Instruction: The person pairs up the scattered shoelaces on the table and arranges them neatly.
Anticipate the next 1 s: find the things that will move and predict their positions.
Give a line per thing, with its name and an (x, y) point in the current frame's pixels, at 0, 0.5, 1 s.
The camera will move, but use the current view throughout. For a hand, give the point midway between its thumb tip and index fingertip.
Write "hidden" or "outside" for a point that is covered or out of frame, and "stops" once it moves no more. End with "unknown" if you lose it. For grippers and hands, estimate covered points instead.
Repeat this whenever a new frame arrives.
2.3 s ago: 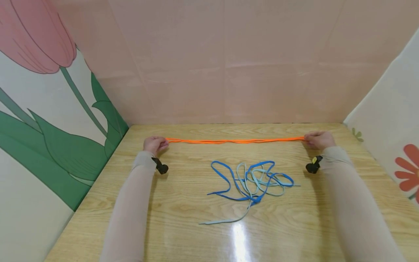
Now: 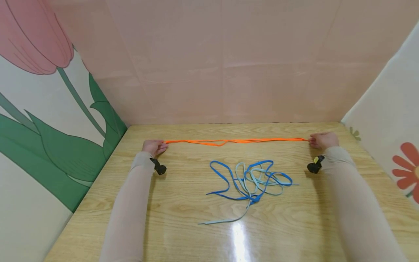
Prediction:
left hand: (169, 140) (171, 139) (198, 137)

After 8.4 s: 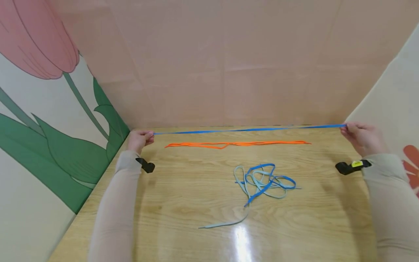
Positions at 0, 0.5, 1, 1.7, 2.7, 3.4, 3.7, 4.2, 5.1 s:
dark blue shoelace: (245, 130) (244, 144) (241, 152) (240, 155) (239, 155) (240, 155) (240, 154) (243, 155) (243, 155)
left hand: (160, 132) (164, 145) (168, 150) (171, 151) (172, 156) (172, 157) (172, 156) (191, 145) (254, 179)

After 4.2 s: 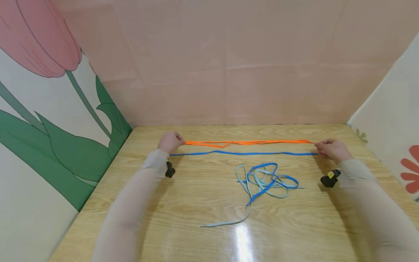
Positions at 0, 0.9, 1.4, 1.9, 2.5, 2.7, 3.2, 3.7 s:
dark blue shoelace: (278, 177) (277, 177) (277, 177) (278, 177) (263, 191) (282, 177) stops
left hand: (193, 143) (256, 178) (258, 174) (253, 164) stops
right hand: (324, 145) (320, 145) (319, 145) (313, 144) (264, 184) (260, 203) (260, 205) (261, 207)

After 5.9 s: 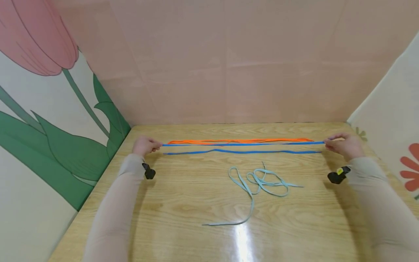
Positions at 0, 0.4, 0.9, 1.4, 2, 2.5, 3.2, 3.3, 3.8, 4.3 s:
left hand: (168, 145) (172, 148) (172, 150) (173, 150) (174, 151) (174, 153) (173, 153) (173, 153) (172, 151) (186, 146)

